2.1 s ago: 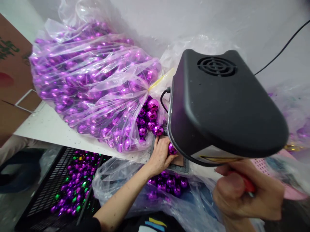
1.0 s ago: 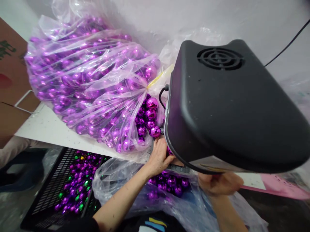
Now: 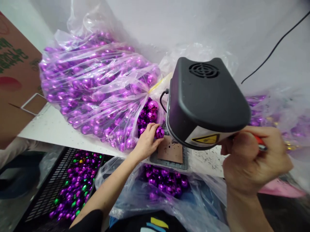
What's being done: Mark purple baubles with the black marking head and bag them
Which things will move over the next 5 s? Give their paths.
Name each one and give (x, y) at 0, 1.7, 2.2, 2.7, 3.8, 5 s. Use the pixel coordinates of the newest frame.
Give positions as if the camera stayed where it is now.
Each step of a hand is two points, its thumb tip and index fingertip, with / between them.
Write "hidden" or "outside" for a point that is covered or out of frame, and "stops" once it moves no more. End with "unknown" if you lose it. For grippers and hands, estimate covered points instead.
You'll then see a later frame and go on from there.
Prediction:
red press lever handle: (256, 140) hidden (223, 172) hidden hidden hidden
purple bauble: (159, 132) (171, 146) (171, 145) (170, 147) hidden hidden
pinkish purple bauble: hidden hidden hidden hidden (160, 140) (118, 175)
left hand: (160, 137)/(163, 127) (177, 152)/(176, 140) (176, 151)/(176, 141) (172, 155)/(172, 142) (161, 141)/(162, 133) (122, 176)/(127, 167)

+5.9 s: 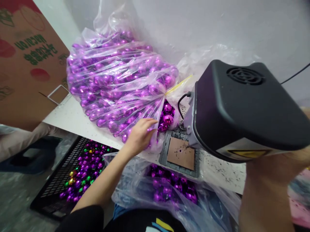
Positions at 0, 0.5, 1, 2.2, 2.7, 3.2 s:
pinkish purple bauble: (168, 121) (165, 135) (178, 151) (183, 150) (183, 151) (181, 152)
left hand: (153, 127)/(154, 119) (164, 137)/(165, 126) (181, 154)/(180, 143) (190, 156)/(185, 146) (190, 156)/(187, 146) (188, 159)/(184, 148)

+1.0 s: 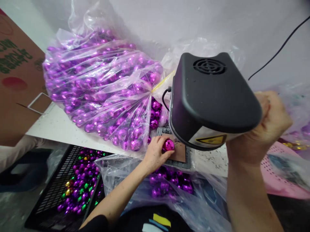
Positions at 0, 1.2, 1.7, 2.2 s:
left hand: (172, 149)/(170, 139) (181, 149)/(175, 141) (181, 150)/(177, 141) (179, 153)/(174, 143)

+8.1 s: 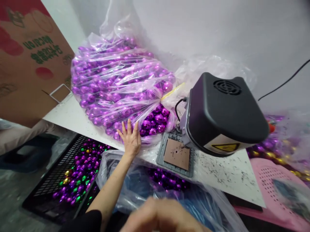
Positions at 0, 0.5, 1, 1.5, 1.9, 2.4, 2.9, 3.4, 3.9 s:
red press lever handle: (270, 128) (270, 128) (270, 128) (270, 128) (270, 128) (270, 128) (266, 121) (271, 126) (266, 171)
purple bauble: hidden hidden hidden hidden (172, 148) (176, 147) (178, 150) stops
large yellow-tied bag of purple baubles: (122, 90) (125, 87) (125, 88) (128, 87) stops
left hand: (138, 133)/(138, 123) (121, 119)/(114, 114) (122, 119)/(112, 115) (165, 137)/(170, 131) (172, 147)/(173, 141) (178, 152)/(177, 143) (181, 156)/(179, 145) (184, 156)/(182, 145) (183, 156)/(183, 145)
right hand: outside/(127, 231) (136, 140)/(142, 129) (139, 145)/(142, 131) (163, 177)/(158, 163) (216, 172)/(208, 160) (227, 170)/(218, 159) (273, 124)/(262, 107) (289, 115)/(259, 110) (241, 154)/(243, 152)

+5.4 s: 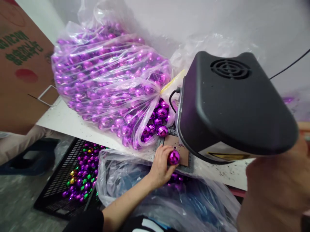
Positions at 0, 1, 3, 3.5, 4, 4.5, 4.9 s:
red press lever handle: hidden (293, 122) (230, 184) (301, 139) (300, 139) (300, 139) (293, 120)
purple bauble: (163, 131) (175, 146) (177, 147) (176, 150) hidden hidden hidden
purple bauble: hidden hidden hidden hidden hidden (158, 127) (164, 146)
left hand: (177, 165)/(175, 151) (179, 150)/(178, 140) (183, 153)/(182, 143) (179, 158)/(179, 147) (153, 134)/(157, 127) (158, 130)/(160, 124) (156, 141)/(163, 138)
right hand: (274, 130)/(257, 124) (270, 105)/(255, 118) (205, 166)/(204, 161) (284, 129)/(256, 129) (283, 120)/(257, 125) (285, 121)/(258, 124) (270, 103)/(255, 115)

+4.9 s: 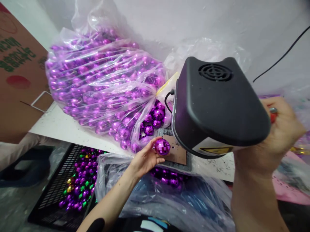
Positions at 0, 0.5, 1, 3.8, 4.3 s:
red press lever handle: (272, 115) (272, 116) (272, 116) hidden (263, 151)
purple bauble: (162, 147) (162, 144) (169, 143) (174, 147) hidden
left hand: (154, 142)/(161, 139) (159, 139)/(162, 139) (172, 150)/(168, 136) (179, 153)/(176, 143) (156, 141)/(161, 135)

